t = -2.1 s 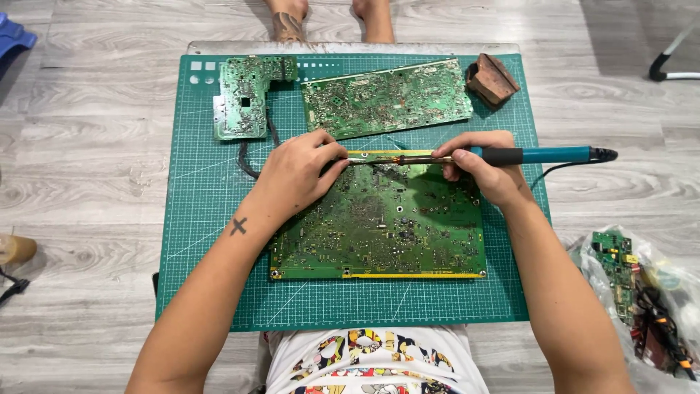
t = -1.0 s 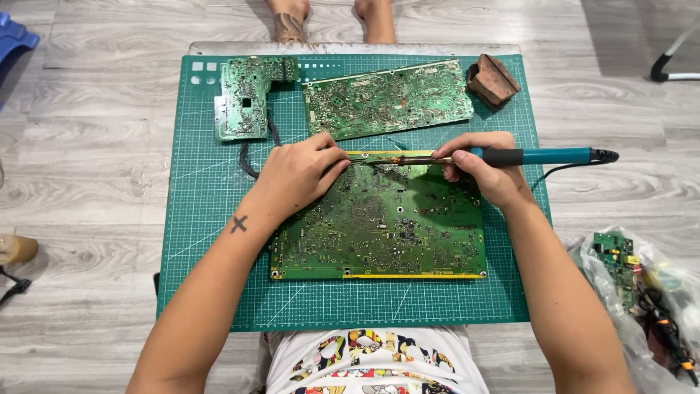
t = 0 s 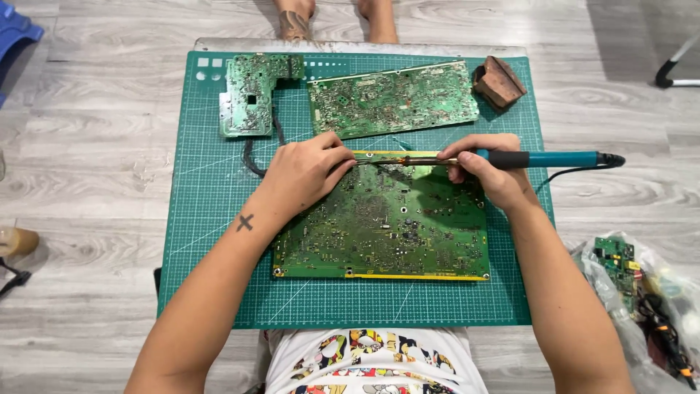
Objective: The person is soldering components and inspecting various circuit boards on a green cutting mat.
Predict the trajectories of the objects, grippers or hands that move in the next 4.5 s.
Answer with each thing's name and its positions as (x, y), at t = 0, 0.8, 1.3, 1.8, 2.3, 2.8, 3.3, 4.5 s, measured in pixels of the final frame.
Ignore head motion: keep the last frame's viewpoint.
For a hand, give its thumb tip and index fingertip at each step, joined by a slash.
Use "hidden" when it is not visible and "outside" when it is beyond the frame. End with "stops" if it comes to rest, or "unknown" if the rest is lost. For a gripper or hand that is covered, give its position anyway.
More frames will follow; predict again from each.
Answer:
metal tweezers: (350, 162) (352, 163) (353, 163) (330, 151) (360, 158) (368, 159) hidden hidden
left hand: (352, 165)/(349, 159) (354, 165)/(348, 163) (354, 166)/(348, 162) (336, 154)/(330, 149) (361, 167)/(359, 157) (364, 161)/(358, 157) (363, 162)/(359, 158) (361, 169)/(360, 155)
right hand: (461, 158)/(445, 158) (461, 158)/(446, 158) (468, 154)/(450, 153) (458, 160)/(443, 158) (471, 152)/(452, 153) stops

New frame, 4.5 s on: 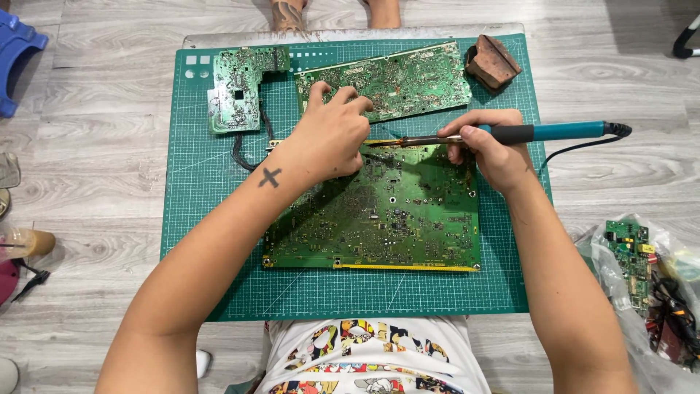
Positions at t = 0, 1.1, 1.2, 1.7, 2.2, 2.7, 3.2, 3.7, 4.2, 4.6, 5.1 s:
left hand: (348, 155)/(347, 140) (350, 160)/(349, 145) (350, 159)/(347, 147) (347, 151)/(346, 148) (333, 139)/(323, 145) (345, 146)/(348, 133) (346, 158)/(345, 148) (347, 157)/(345, 148) (346, 153)/(350, 147) (344, 151)/(347, 146) (320, 148)/(316, 140)

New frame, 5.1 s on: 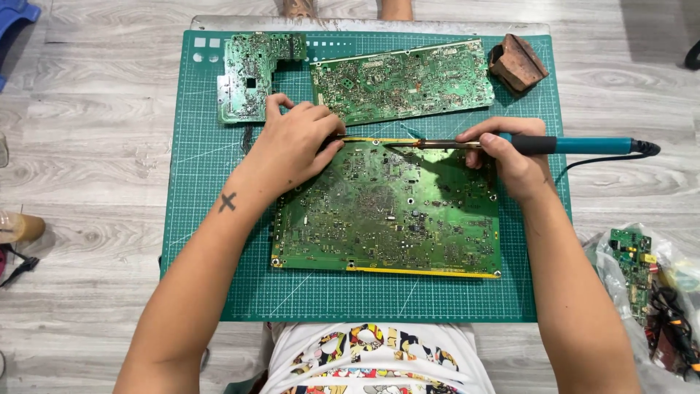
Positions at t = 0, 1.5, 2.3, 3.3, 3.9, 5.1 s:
teal soldering iron: (520, 144) (536, 117) (504, 100) (484, 105) stops
metal tweezers: (337, 138) (358, 139) (362, 143) (367, 138) (366, 143) (404, 122)
left hand: (339, 143)/(335, 135) (360, 147)/(357, 138) (366, 152)/(364, 139) (363, 139)/(374, 126) (351, 150)/(351, 135) (351, 163)/(354, 155)
right hand: (482, 139)/(464, 140) (513, 103)/(517, 105) (516, 92)/(484, 109) (424, 157)/(422, 122) (395, 156)/(381, 138) (386, 140)/(384, 136)

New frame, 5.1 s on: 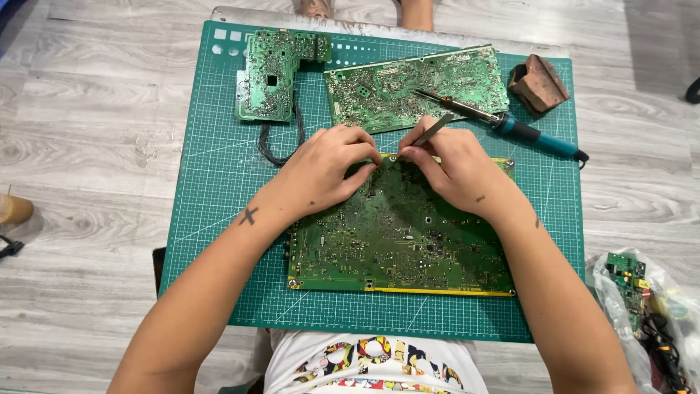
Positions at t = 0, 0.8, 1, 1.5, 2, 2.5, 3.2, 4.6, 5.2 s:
metal tweezers: (428, 135) (414, 143) (413, 142) (412, 142) (416, 143) (418, 143) (407, 150) stops
right hand: (408, 151)/(406, 147) (396, 161)/(400, 152) (394, 162)/(400, 151) (393, 160)/(401, 150) (396, 161)/(402, 151) (396, 162)/(402, 151) (393, 165)/(399, 156) (393, 164)/(393, 158) (393, 165)/(390, 156)

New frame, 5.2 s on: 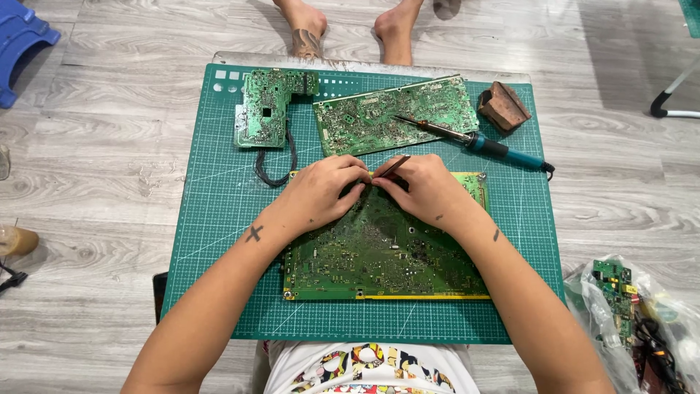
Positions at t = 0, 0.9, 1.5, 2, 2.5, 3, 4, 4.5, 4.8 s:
teal soldering iron: (475, 141) (475, 141) (475, 141) (475, 141) (475, 141) (478, 145) (498, 116) (523, 125) (496, 147)
metal tweezers: (389, 169) (396, 166) (485, 148) (408, 166) (378, 164) (346, 163) (338, 154) (336, 170) (334, 174)
left hand: (362, 190)/(365, 181) (360, 190)/(364, 181) (373, 186)/(369, 181) (379, 193)/(394, 179) (364, 180)/(374, 174) (342, 165)/(342, 158) (340, 156)/(338, 149) (342, 175)/(336, 167) (343, 182)/(336, 174)
right hand: (377, 184)/(375, 176) (380, 179)/(378, 173) (452, 162)/(449, 156) (424, 192)/(426, 177) (450, 177)/(448, 164) (487, 172)/(483, 164) (513, 126)/(518, 114) (547, 109)/(568, 114) (501, 134)/(499, 127)

